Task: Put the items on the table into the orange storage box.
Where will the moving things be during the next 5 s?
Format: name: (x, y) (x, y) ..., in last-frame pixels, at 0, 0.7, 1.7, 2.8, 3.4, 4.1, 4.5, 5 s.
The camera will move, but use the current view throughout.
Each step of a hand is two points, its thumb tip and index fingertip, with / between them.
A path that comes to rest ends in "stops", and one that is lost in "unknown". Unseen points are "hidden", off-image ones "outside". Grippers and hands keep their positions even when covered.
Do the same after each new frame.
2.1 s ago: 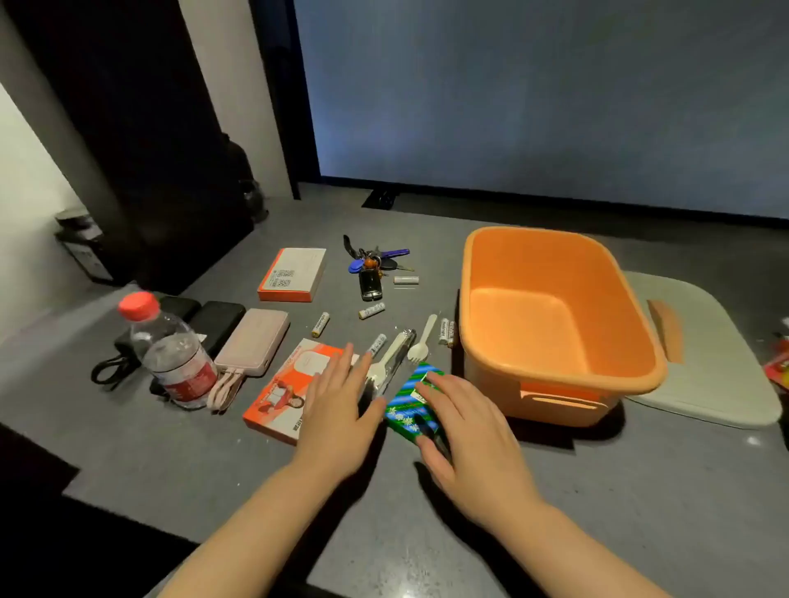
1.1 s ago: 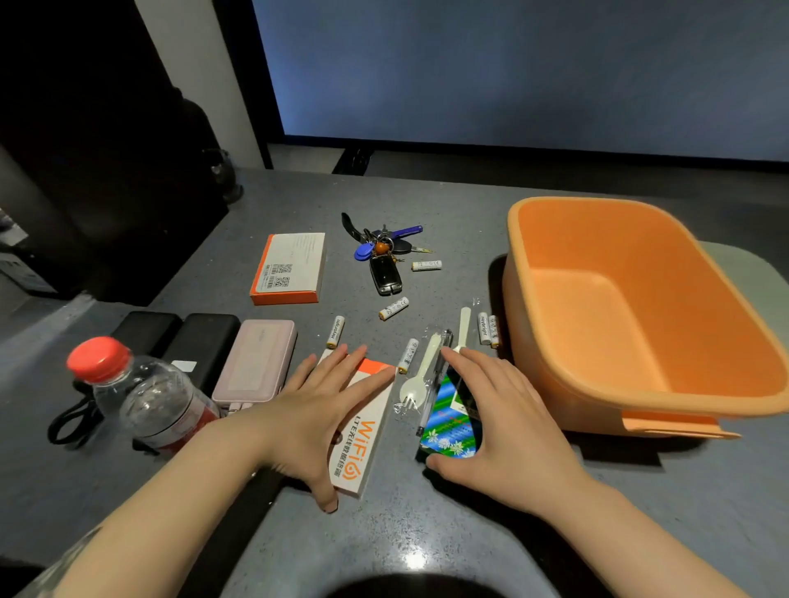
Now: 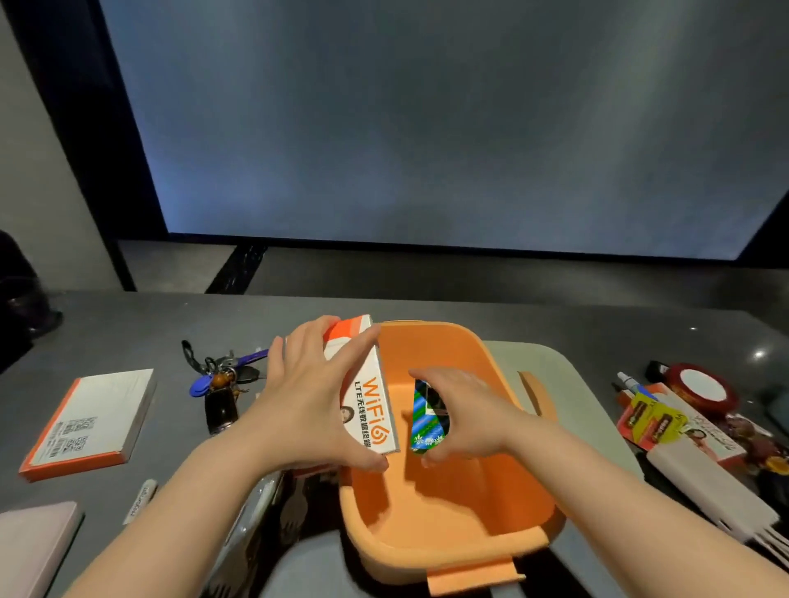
orange and white WiFi box: (360, 388) (393, 385) (400, 410) (411, 418) stops
green and blue striped pack: (429, 417) (449, 422) stops
white AA battery: (232, 522) (232, 522) (232, 522) (226, 531) (133, 516) (355, 393) (346, 391) (363, 386)
white AA battery: (225, 458) (225, 458) (225, 458) (225, 458) (220, 461) (417, 404) (366, 403) hidden
left hand: (392, 464)/(380, 319) (423, 454)/(416, 325) (362, 409)/(351, 362) (236, 548)/(256, 486) (144, 536)/(149, 481) (373, 409)/(361, 367) (364, 403)/(352, 364) (382, 408)/(368, 356)
right hand: (421, 460)/(409, 365) (426, 352)/(416, 355) (377, 425)/(393, 384) (232, 545)/(212, 508) (194, 467)/(234, 438) (398, 424)/(406, 380) (355, 425)/(357, 383) (365, 375)/(363, 387)

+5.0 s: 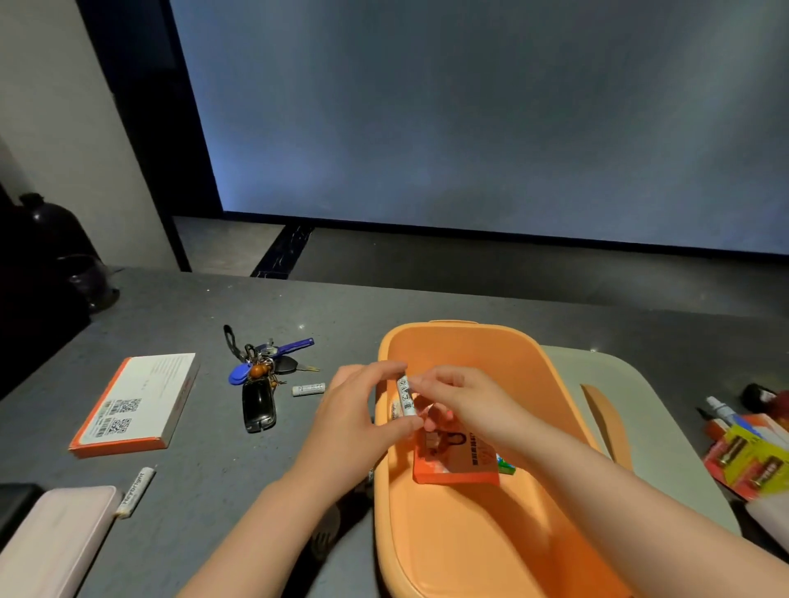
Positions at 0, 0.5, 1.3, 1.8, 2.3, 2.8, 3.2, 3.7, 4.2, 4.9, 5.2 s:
white AA battery: (406, 396) (396, 414) hidden hidden hidden hidden hidden hidden hidden hidden hidden
white AA battery: (136, 491) (136, 491) hidden hidden (156, 553) (130, 575) (157, 508) (425, 405) hidden hidden hidden
wrapped white plastic spork: (244, 575) (244, 575) (244, 575) (244, 575) (241, 576) (212, 579) (256, 447) (456, 420) (435, 411) (422, 421) (422, 421)
black pen: (297, 592) (297, 592) (297, 592) (297, 592) (297, 592) (297, 592) (297, 592) (297, 592) (297, 592) (297, 592) (288, 537)
left hand: (426, 423)/(413, 363) (338, 436)/(336, 403) (133, 508)/(178, 456) (110, 520)/(150, 489) (200, 556)/(209, 479) (180, 576)/(182, 499) (207, 521)/(200, 445) (444, 423)/(437, 359) (420, 400)/(425, 391) (320, 569)/(279, 588) (269, 558)/(258, 575)
right hand: (409, 384)/(405, 396) (398, 404)/(409, 402) (253, 478)/(233, 456) (233, 554)/(254, 475) outside/(251, 489) outside/(224, 554) (260, 480)/(251, 494) (452, 435)/(466, 419) (437, 411)/(447, 396) (343, 512)/(319, 485) (279, 560)/(257, 527)

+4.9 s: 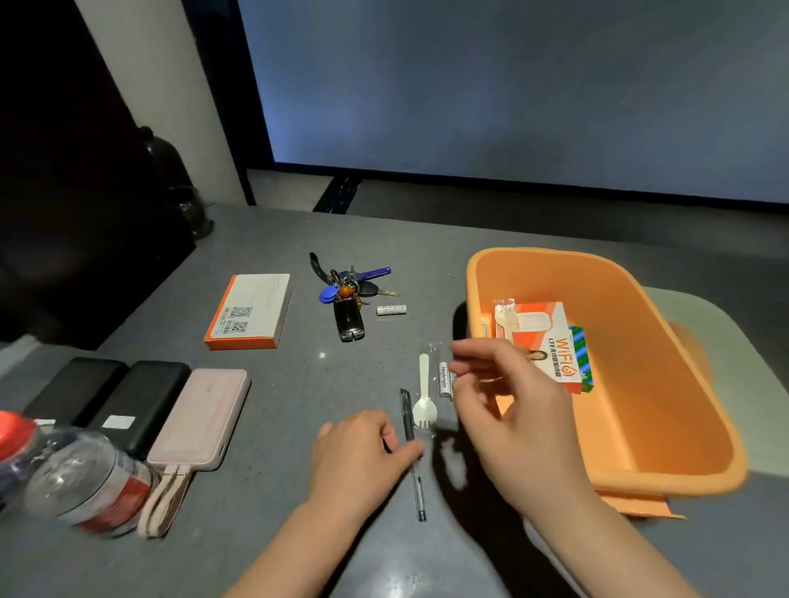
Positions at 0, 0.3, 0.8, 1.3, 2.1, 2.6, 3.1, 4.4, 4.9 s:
white AA battery: (445, 377) (445, 377) (445, 377) hidden hidden hidden hidden (434, 376) (425, 342)
white AA battery: (448, 378) (448, 378) hidden hidden hidden hidden hidden (460, 381) (469, 363)
wrapped white plastic spork: (424, 397) (424, 397) (418, 384) (420, 356) (571, 323) (557, 333) (543, 345) stops
black pen: (412, 454) (386, 421) (365, 407) (381, 326) (535, 339) (518, 365) (513, 348) stops
left hand: (422, 441)/(390, 451) (378, 430)/(369, 442) (353, 409)/(347, 412) (370, 353)/(367, 362) (546, 326)/(531, 325) (547, 316)/(547, 305) (362, 354)/(372, 343) (449, 394)/(447, 352) (442, 361)/(434, 317)
right hand: (462, 381)/(446, 355) (405, 416)/(386, 390) (419, 401)/(425, 376) (425, 382)/(431, 347) (601, 329)/(588, 311) (590, 335)/(577, 314) (435, 354)/(420, 324) (465, 396)/(446, 355) (456, 375)/(456, 322)

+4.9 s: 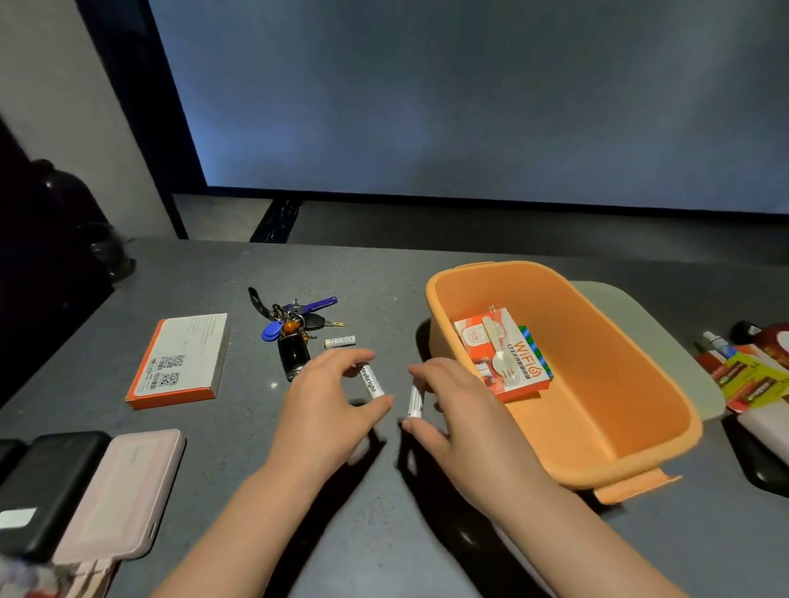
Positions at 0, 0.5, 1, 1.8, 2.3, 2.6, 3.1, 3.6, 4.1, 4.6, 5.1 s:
white AA battery: (371, 381) (527, 357) (475, 329) hidden hidden hidden hidden hidden hidden hidden hidden
white AA battery: (415, 401) (573, 381) (482, 341) hidden hidden hidden hidden hidden hidden hidden hidden
white AA battery: (340, 342) (340, 342) (340, 342) (340, 342) (340, 342) (338, 341) (344, 331) (507, 277) (565, 339) (502, 356) hidden
bunch of keys with car fob: (291, 329) (291, 329) (291, 329) (291, 329) (291, 329) (294, 332) (294, 328) (418, 248) (525, 332) (487, 358) (470, 366)
left hand: (390, 398)/(378, 353) (551, 374)/(534, 330) (486, 343)/(475, 322) (453, 317)/(458, 303) (266, 344)/(272, 331) (286, 306)/(297, 299) (277, 305)/(287, 314) (411, 168)/(421, 188) (519, 273)/(524, 289) (473, 330)/(479, 339) (451, 337)/(462, 328)
right hand: (405, 413)/(401, 358) (561, 396)/(556, 347) (480, 361)/(475, 324) (468, 358)/(458, 323) (316, 352)/(318, 325) (319, 336)/(351, 319) (331, 336)/(350, 311) (484, 293)/(505, 248) (549, 358)/(558, 308) (501, 376)/(490, 331) (517, 373)/(509, 332)

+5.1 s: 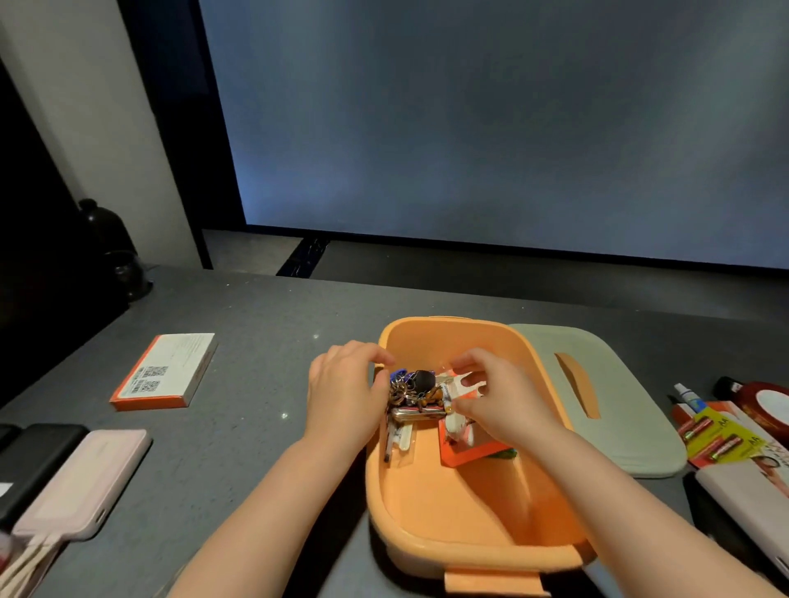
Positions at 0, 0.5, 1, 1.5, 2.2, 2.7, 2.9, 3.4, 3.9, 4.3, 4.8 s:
clear bottle with red cap: outside outside outside outside (264, 447) (466, 384) (541, 381) (600, 373) (581, 370) (579, 371) (441, 400)
pink power bank: (86, 481) (86, 481) (86, 481) (86, 481) (124, 468) (268, 439) (349, 384) (487, 466) (496, 506) (490, 499) (490, 499)
left hand: (385, 362)/(396, 355) (223, 434)/(234, 421) (34, 522)/(43, 499) outside (155, 480)/(133, 436) (288, 460)/(277, 396) (375, 396)/(352, 314) (488, 503)/(507, 424) (475, 541)/(508, 474) (475, 466)/(478, 439) (396, 383)/(405, 354)
right hand: (452, 403)/(448, 363) (246, 454)/(238, 411) (126, 511)/(109, 478) outside (166, 501)/(238, 430) (411, 416)/(474, 365) (499, 402)/(559, 360) (568, 386)/(624, 349) (553, 381)/(607, 348) (550, 384)/(601, 353) (415, 388)/(449, 375)

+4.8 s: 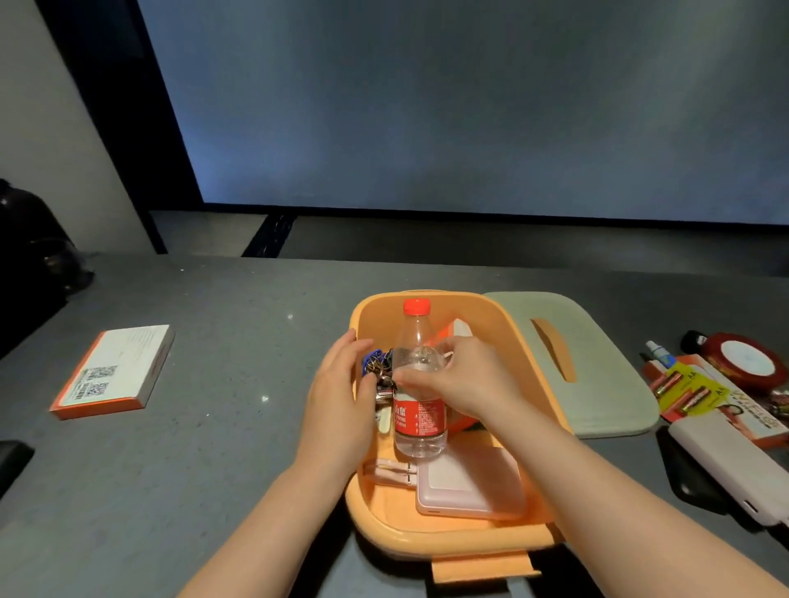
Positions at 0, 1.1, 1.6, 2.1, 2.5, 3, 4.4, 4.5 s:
clear bottle with red cap: (419, 380) (408, 341) stops
black power bank with cable: outside outside outside outside outside outside (388, 403) (393, 409)
black power bank with cable: (12, 462) (12, 462) (12, 462) outside (81, 504) (97, 495) (469, 453) (477, 467)
left hand: (369, 367)/(377, 336) (236, 397)/(236, 366) outside outside outside (9, 520)/outside (422, 436)/(397, 333) (424, 441)/(403, 340)
right hand: (390, 371)/(426, 353) (249, 389)/(264, 337) outside outside outside/(24, 453) (19, 531)/(62, 450) (427, 441)/(470, 411) (428, 447)/(479, 419)

